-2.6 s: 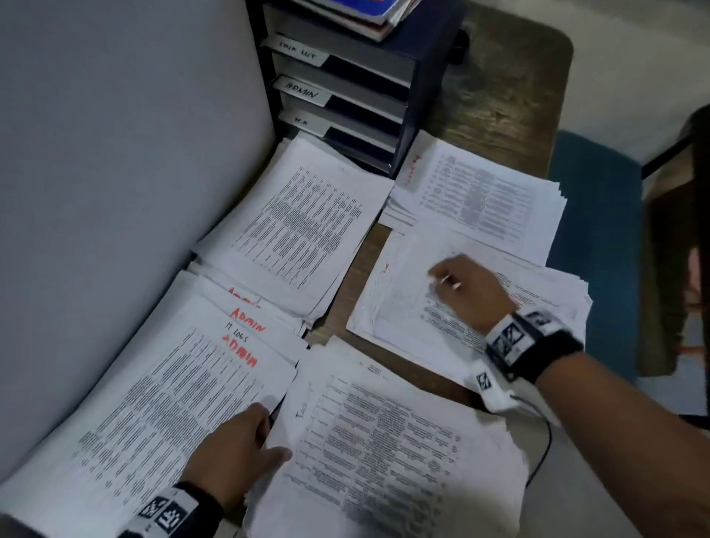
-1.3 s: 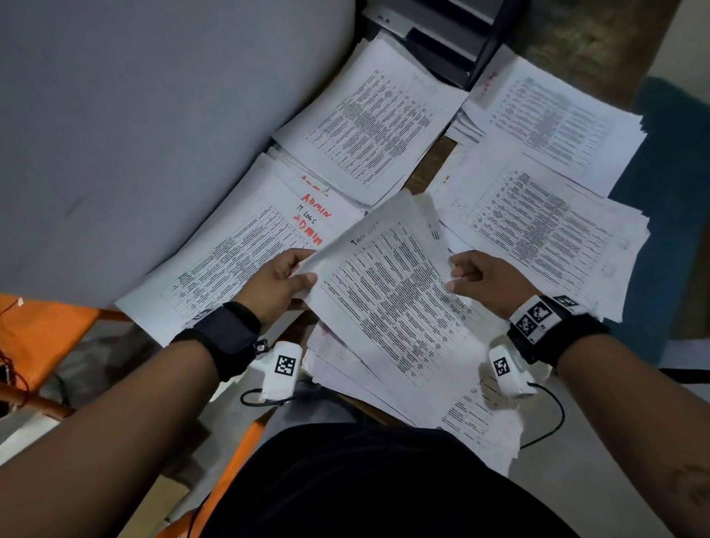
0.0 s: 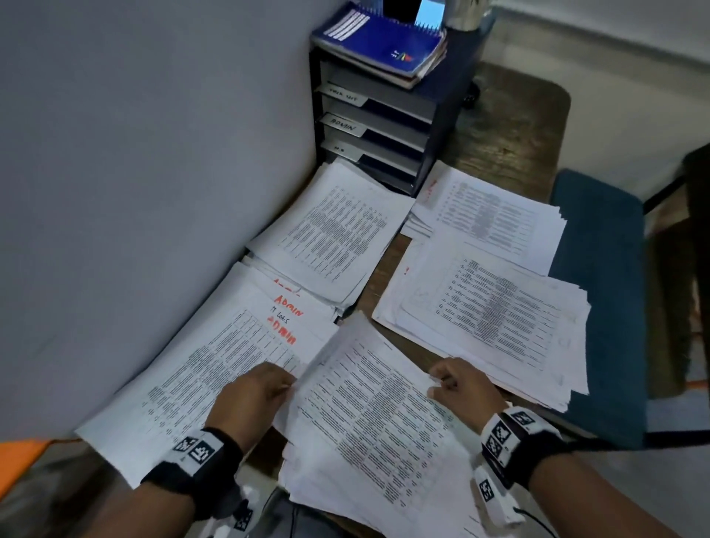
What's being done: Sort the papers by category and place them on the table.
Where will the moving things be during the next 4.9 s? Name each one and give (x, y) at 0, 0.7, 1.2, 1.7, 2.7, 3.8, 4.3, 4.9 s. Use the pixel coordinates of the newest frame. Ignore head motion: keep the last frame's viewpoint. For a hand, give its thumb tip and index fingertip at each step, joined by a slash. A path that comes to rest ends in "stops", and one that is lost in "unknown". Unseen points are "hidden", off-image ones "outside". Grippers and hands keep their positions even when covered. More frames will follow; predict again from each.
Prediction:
printed sheet with small black heading: (377, 427) (390, 412) (381, 261) (337, 227) stops
printed sheet marked Security: hidden (390, 425) (390, 425) (390, 425) (376, 390) (411, 288) (491, 224) (490, 218)
left hand: (288, 391)/(296, 383) (316, 354)/(319, 359) (287, 347)/(281, 341) (294, 371)/(294, 349) (279, 338)/(292, 341) (299, 310)/(301, 306) (326, 365)/(323, 370) (355, 415)/(332, 372)
right hand: (428, 390)/(431, 376) (421, 379)/(425, 362) (423, 281)/(425, 281) (370, 271)/(380, 261) (399, 277)/(394, 316) (468, 316)/(470, 320) (535, 265)/(536, 266) (529, 231)/(568, 223)

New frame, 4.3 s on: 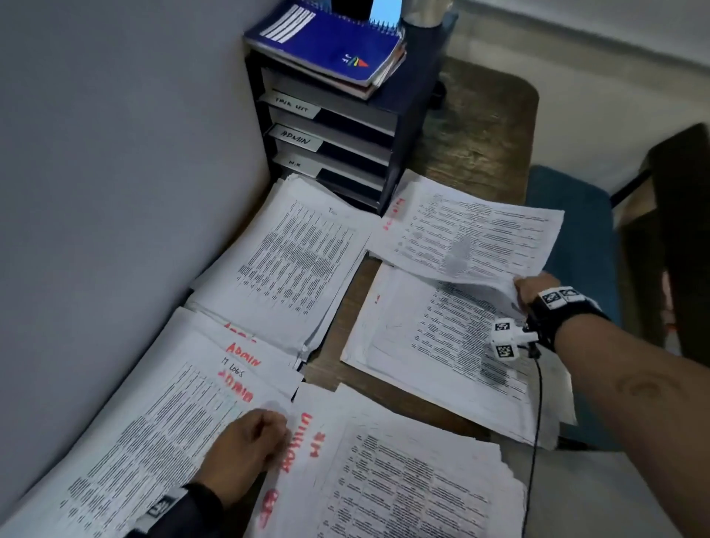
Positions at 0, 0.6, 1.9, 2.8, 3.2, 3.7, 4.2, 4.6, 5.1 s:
printed sheet marked HR: (399, 488) (399, 488) (376, 521) (344, 474) (353, 411) (469, 344) (467, 358) stops
printed sheet marked Admin with red scribble: (291, 449) (291, 449) (291, 449) (291, 449) (291, 449) (291, 449) (291, 449) (364, 514) (369, 515)
left hand: (288, 432)/(285, 438) (326, 490)/(299, 432) (288, 490)/(278, 498) (238, 440)/(247, 443) (243, 402)/(251, 416) (290, 499)/(268, 479) (277, 524)/(240, 471) (259, 504)/(249, 493) (276, 497)/(269, 473)
right hand: (515, 286)/(515, 285) (507, 249)/(547, 238) (376, 450)/(384, 407) (436, 442)/(439, 423) (439, 423)/(428, 406) (540, 379)/(541, 378) (452, 413)/(451, 377) (419, 444)/(409, 418) (411, 452)/(403, 416)

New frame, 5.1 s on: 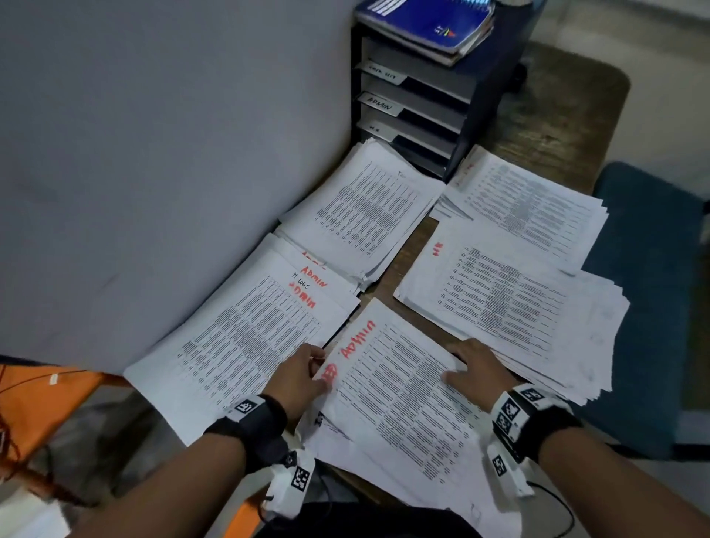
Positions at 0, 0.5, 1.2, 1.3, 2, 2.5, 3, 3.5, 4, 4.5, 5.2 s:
printed sheet marked Admin with red scribble: (405, 405) (382, 313) (275, 337) (275, 345) (246, 328) stops
printed sheet marked I.T. and Task List: hidden (401, 423) (401, 423) (401, 423) (406, 423) (407, 428) (404, 425) (407, 427) (401, 429) (408, 417) (379, 238)
left hand: (332, 380)/(328, 361) (321, 286)/(320, 275) (238, 284)/(233, 264) (270, 294)/(263, 275) (331, 379)/(330, 365) (335, 385)/(330, 368) (333, 387)/(330, 367) (320, 386)/(323, 383) (337, 433)/(316, 416) (342, 400)/(350, 380) (303, 262)/(282, 255)
right hand: (446, 377)/(442, 349) (420, 326)/(418, 317) (449, 385)/(456, 363) (450, 384)/(456, 363) (445, 383)/(437, 356) (444, 385)/(439, 370) (441, 383)/(443, 368) (442, 375)/(442, 356) (442, 375)/(446, 378) (434, 378)/(444, 346) (428, 279)/(426, 284)

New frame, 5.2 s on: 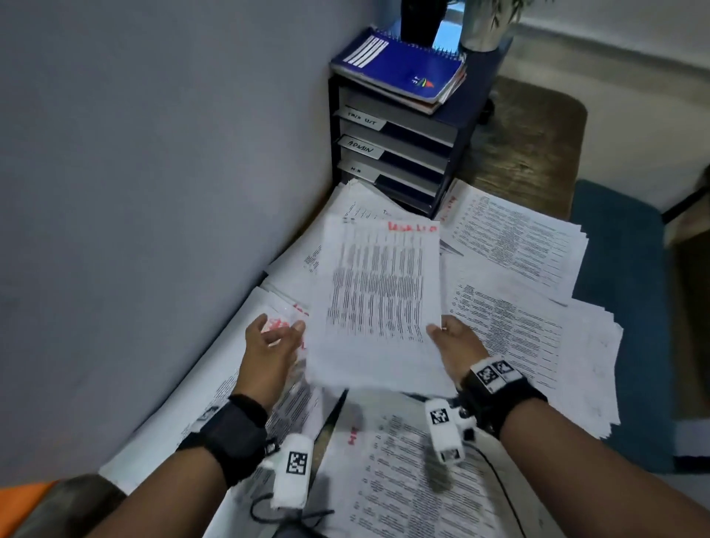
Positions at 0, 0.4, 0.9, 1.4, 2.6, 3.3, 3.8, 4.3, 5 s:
printed sheet marked I.T. and Task List: (377, 294) (370, 277) (361, 256) stops
printed sheet marked HR: (422, 483) (422, 483) (422, 483) outside (451, 352) (522, 333) (519, 338) stops
printed sheet marked Security and IT Logs: hidden hidden hidden hidden (446, 504) (446, 504) (446, 504) (441, 498) (438, 482)
left hand: (298, 325)/(273, 316) (321, 429)/(314, 440) (327, 487)/(318, 467) (326, 534)/(322, 501) (337, 353)/(340, 344) outside/(322, 514) outside/(312, 487) (342, 506)/(327, 515) (338, 463)/(314, 477)

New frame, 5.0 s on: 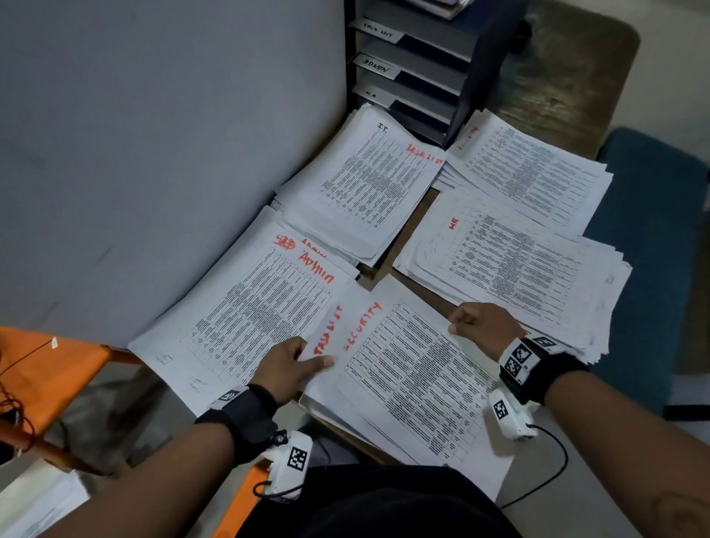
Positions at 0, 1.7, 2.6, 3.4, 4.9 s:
printed sheet marked Security and IT Logs: (422, 383) (409, 264) (540, 176) (531, 172) (531, 172)
printed sheet marked Security: hidden (418, 396) (418, 396) (422, 399) (416, 265)
left hand: (331, 357)/(308, 366) (317, 258)/(323, 261) (343, 344)/(331, 337) (341, 404)/(323, 348) (318, 254)/(319, 256)
right hand: (449, 328)/(453, 327) (483, 289)/(494, 284) (589, 207)/(596, 217) (423, 346)/(427, 323) (489, 296)/(484, 299)

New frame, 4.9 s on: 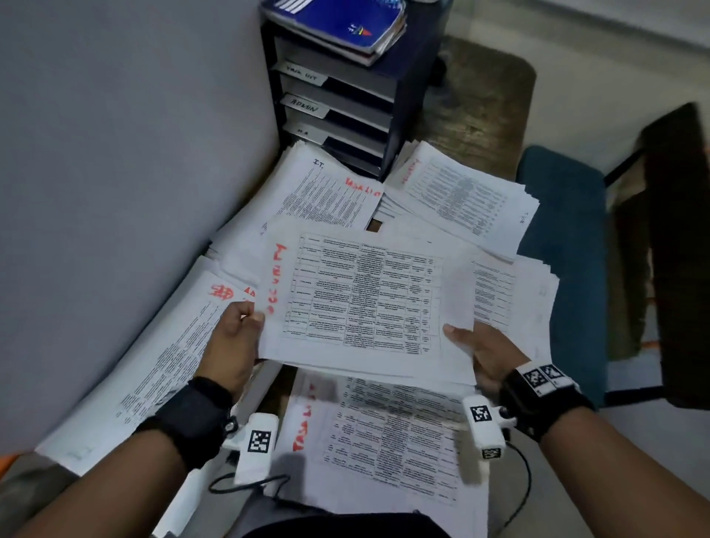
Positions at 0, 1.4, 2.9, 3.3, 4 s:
printed sheet marked Security: (366, 302) (458, 201) stops
printed sheet marked Task List: (383, 444) (383, 444) (370, 397) (364, 379) (323, 239)
left hand: (261, 311)/(262, 311) (301, 426)/(292, 402) (266, 387)/(275, 390) (264, 345)/(269, 349) (252, 321)/(259, 351)
right hand: (439, 328)/(436, 329) (399, 324)/(396, 321) (395, 362)/(415, 361) (405, 357)/(424, 363) (354, 266)/(358, 259)

